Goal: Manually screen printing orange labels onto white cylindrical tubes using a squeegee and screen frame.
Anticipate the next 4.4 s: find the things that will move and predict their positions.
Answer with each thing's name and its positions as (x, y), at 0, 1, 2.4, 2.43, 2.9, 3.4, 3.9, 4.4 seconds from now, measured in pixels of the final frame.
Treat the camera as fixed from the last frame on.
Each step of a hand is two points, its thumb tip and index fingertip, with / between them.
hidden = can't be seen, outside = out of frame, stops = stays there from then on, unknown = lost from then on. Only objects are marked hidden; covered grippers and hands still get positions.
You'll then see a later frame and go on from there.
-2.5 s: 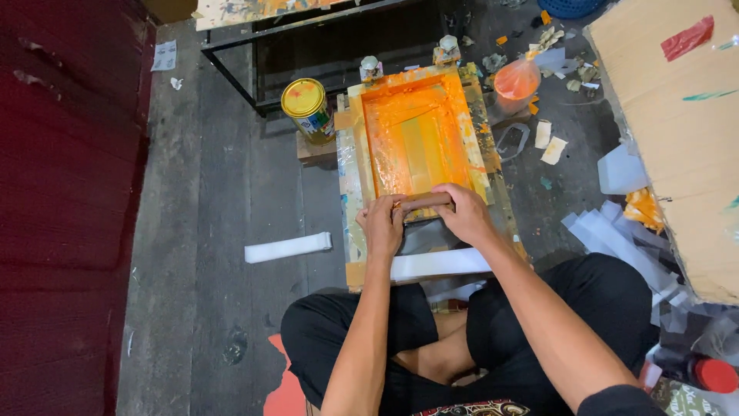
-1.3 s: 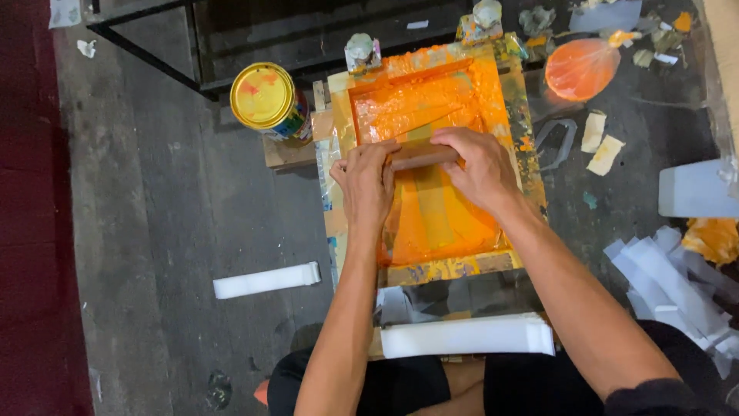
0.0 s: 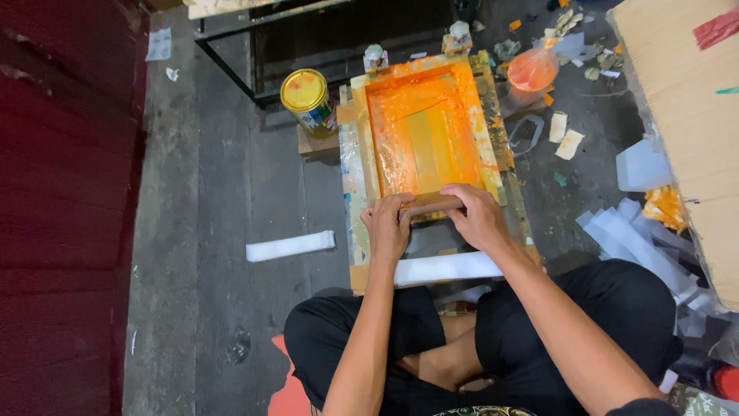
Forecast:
wooden squeegee: (433, 205) (407, 114) (428, 207) (429, 204) (411, 139) (413, 131) (427, 202) (428, 206)
left hand: (411, 212)/(414, 200) (384, 124)/(393, 110) (409, 214)/(413, 203) (408, 212)/(413, 200) (387, 144)/(394, 140) (388, 139)/(397, 127) (403, 211)/(410, 200) (407, 218)/(411, 212)
right hand: (447, 208)/(441, 194) (425, 111)/(414, 102) (444, 212)/(439, 196) (442, 211)/(439, 194) (431, 143)/(421, 128) (432, 134)/(421, 120) (444, 208)/(441, 198) (442, 214)/(444, 207)

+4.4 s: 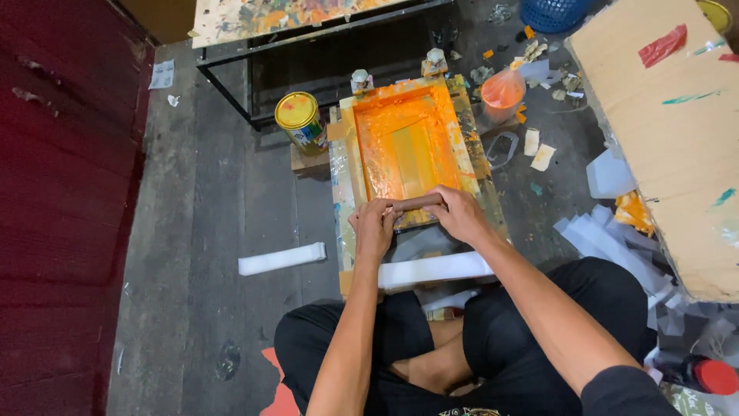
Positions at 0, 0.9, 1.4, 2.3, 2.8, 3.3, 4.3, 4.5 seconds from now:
wooden squeegee: (416, 202) (401, 148) (394, 128) (420, 205) (416, 200) (406, 141) (414, 198) (416, 207)
left hand: (396, 214)/(400, 208) (378, 151)/(383, 147) (372, 135)/(381, 121) (397, 214)/(402, 206) (397, 210)/(400, 201) (383, 149)/(388, 138) (391, 210)/(397, 199) (393, 219)/(398, 211)
right hand: (428, 209)/(430, 202) (418, 152)/(410, 138) (414, 131)/(405, 118) (433, 208)/(433, 202) (430, 205)/(427, 191) (424, 147)/(417, 132) (429, 203)/(430, 197) (429, 213)/(431, 207)

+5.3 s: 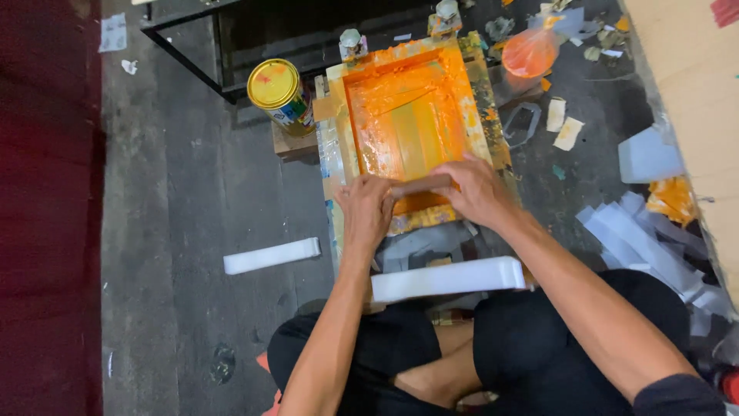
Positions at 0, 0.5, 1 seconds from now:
wooden squeegee: (419, 186) (403, 125) (424, 197)
left hand: (392, 197)/(399, 186) (375, 134)/(385, 120) (393, 208)/(403, 195)
right hand: (441, 186)/(435, 170) (421, 130)/(414, 117) (441, 201)/(436, 191)

